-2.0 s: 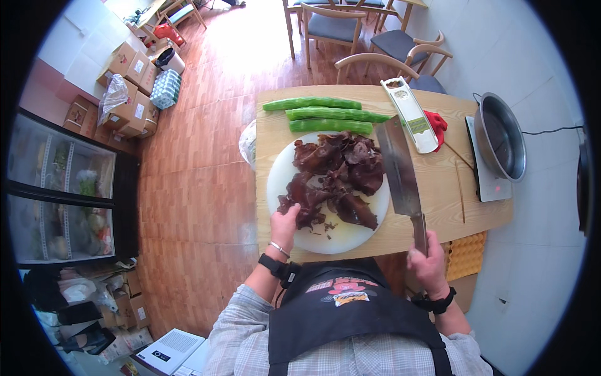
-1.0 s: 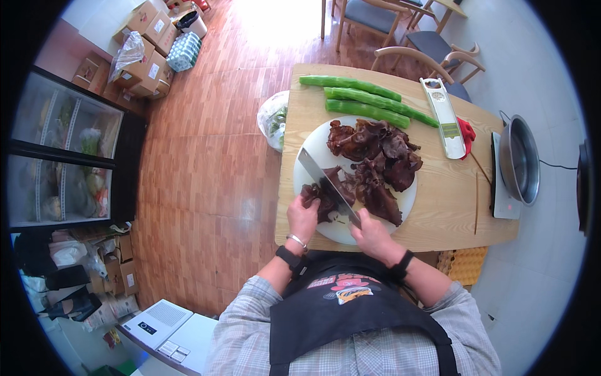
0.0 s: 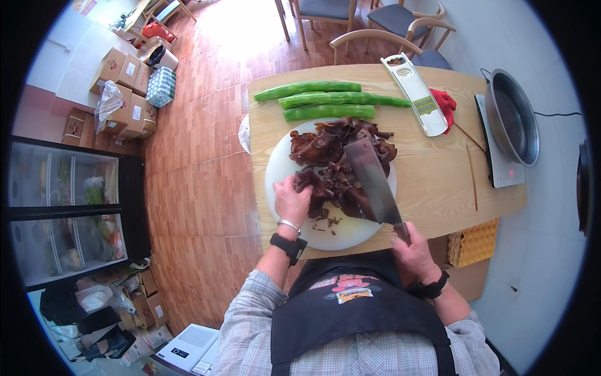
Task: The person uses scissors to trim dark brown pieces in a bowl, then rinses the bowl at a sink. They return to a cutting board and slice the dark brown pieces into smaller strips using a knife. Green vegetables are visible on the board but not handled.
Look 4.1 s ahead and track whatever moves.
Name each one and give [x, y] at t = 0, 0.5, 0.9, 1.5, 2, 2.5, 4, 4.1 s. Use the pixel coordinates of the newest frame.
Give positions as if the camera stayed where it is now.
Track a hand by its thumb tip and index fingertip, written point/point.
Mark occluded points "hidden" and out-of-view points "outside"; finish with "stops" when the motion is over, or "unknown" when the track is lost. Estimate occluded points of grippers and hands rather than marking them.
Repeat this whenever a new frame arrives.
steel cleaver: [376, 188] [364, 155] [388, 163] [395, 182] [404, 179] [372, 191] [419, 208] [414, 205]
small bunch of wood ear mushrooms: [315, 190] [312, 203] stops
large wood ear mushroom piece: [356, 202] [356, 202] [356, 202] [363, 206] [371, 190] [355, 190] [370, 202] [371, 204]
left hand: [308, 187]/[295, 178] [301, 198]/[302, 187] [292, 197]/[288, 177] [341, 200]/[343, 190] [349, 185]/[348, 186] [344, 201]/[342, 190] [349, 202]/[344, 196] [350, 205]/[345, 200]
right hand: [392, 240]/[393, 232] [386, 196]/[391, 183] [392, 211]/[395, 207] [395, 231]/[398, 227] [401, 233]/[403, 229] [381, 244]/[384, 241] [407, 240]/[407, 240] [407, 240]/[407, 239]

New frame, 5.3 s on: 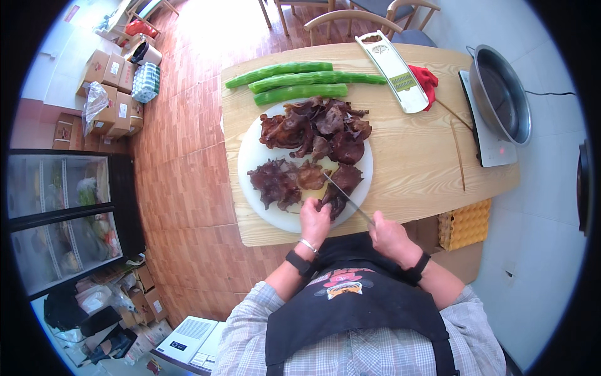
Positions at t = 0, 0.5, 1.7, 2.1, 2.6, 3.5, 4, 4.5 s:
steel cleaver: [347, 197] [343, 190] [380, 193] [384, 191] [378, 183] [350, 187] [361, 186] [355, 186]
large wood ear mushroom piece: [340, 188] [337, 190] [346, 180] [350, 183] [303, 195] hidden hidden hidden
left hand: [327, 204]/[322, 205] [322, 204]/[320, 198] [342, 179]/[333, 178] [347, 188]/[340, 186] [295, 198]/[289, 181] [272, 185]/[261, 169] [310, 179]/[306, 175] [261, 177]/[260, 173]
right hand: [371, 226]/[378, 224] [367, 216]/[374, 215] [397, 219]/[398, 219] [399, 217]/[398, 218] [395, 212]/[396, 216] [375, 214]/[379, 214] stops

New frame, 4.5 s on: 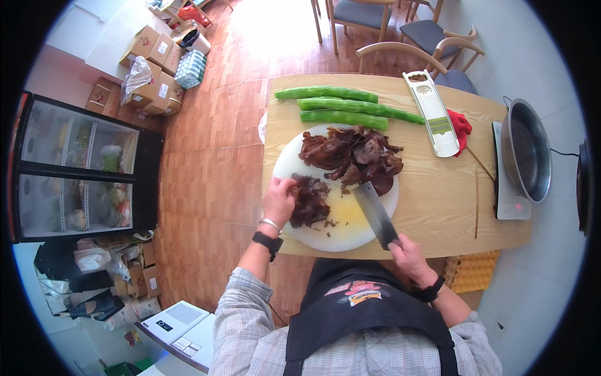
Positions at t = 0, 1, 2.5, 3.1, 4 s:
steel cleaver: [377, 216] [385, 213] [369, 201] [381, 233] [384, 227]
small bunch of wood ear mushrooms: [308, 201] [295, 195] [307, 199] stops
left hand: [292, 189]/[292, 184] [336, 182]/[337, 170] [297, 196]/[299, 186] [390, 163]/[391, 146] [343, 155]/[346, 146]
right hand: [391, 245]/[395, 247] [394, 245]/[393, 245] [384, 231]/[386, 232] [392, 264]/[394, 265] [397, 259]/[399, 260]

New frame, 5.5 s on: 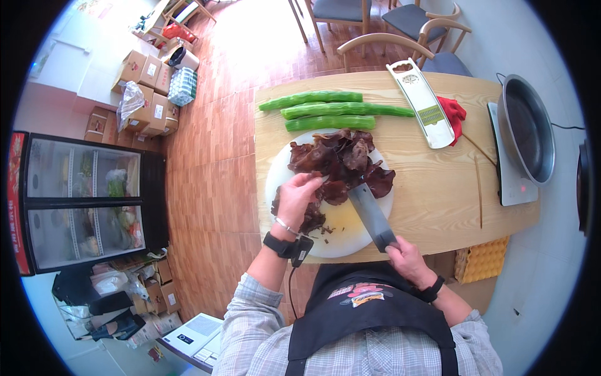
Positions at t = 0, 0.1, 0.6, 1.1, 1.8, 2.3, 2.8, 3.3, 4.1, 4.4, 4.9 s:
steel cleaver: [373, 217] [373, 217] [344, 222] [336, 226] [333, 225] [331, 220] [330, 219] [331, 218] [383, 208] [388, 213] [383, 214]
small bunch of wood ear mushrooms: [308, 216] [308, 216] [308, 216] [308, 216] [308, 216] [308, 216] [300, 206] [299, 205] stops
rounded wood ear mushroom piece: [335, 192] [335, 192] [335, 192] [335, 192] [335, 192] [335, 192] [335, 192] [335, 192] [335, 192] [335, 185] [269, 192]
left hand: [316, 179]/[317, 174] [298, 178]/[299, 174] [286, 210]/[286, 206] [290, 205]/[285, 200] [294, 214]/[288, 203] [293, 207]/[292, 201] [291, 210]/[289, 205] [298, 203]/[295, 194] [341, 208]/[339, 192] [344, 198]/[341, 187] [274, 199]/[271, 192]
right hand: [389, 249]/[390, 249] [388, 249]/[390, 249] [373, 251]/[375, 249] [365, 254]/[368, 253] [362, 252]/[363, 250] [359, 247]/[357, 242] [355, 242]/[358, 242] [356, 241]/[357, 238] [395, 239]/[394, 238] [399, 246]/[398, 245] [397, 245]/[396, 244]

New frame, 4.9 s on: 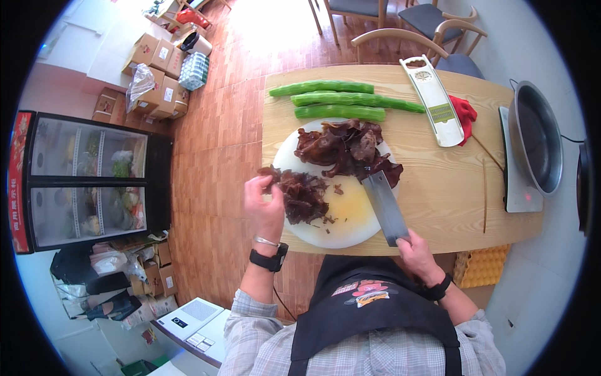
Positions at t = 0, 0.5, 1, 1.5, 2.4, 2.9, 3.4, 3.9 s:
steel cleaver: [386, 209] [368, 207] [359, 199] [326, 174] [318, 176] [317, 181] [321, 181] [311, 174]
rounded wood ear mushroom piece: [272, 178] [291, 183] hidden hidden hidden hidden hidden hidden
left hand: [277, 185]/[274, 178] [295, 195]/[292, 189] [300, 196]/[298, 190] [299, 188]/[296, 182] [305, 191]/[304, 183] [308, 191]/[308, 185] [310, 191]/[310, 186] [307, 187]/[306, 183]
right hand: [399, 241]/[398, 240] [391, 235]/[393, 233] [389, 222]/[392, 219] [357, 195]/[361, 194] [350, 200]/[352, 198] [349, 202]/[352, 200] [344, 199]/[350, 195] [338, 193]/[345, 190]

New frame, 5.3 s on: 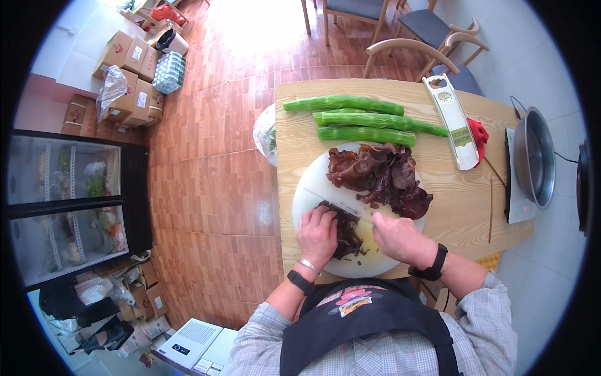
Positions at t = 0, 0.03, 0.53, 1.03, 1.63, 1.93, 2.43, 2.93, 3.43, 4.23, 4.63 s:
right hand: [377, 229]/[382, 226] [377, 229]/[382, 226] [374, 227]/[378, 222] [379, 228]/[382, 225] [376, 227]/[379, 223] [377, 229]/[379, 225] [373, 228]/[376, 223] [370, 227]/[372, 221] [365, 227]/[369, 219] [381, 234]/[385, 232] [371, 232]/[374, 227]

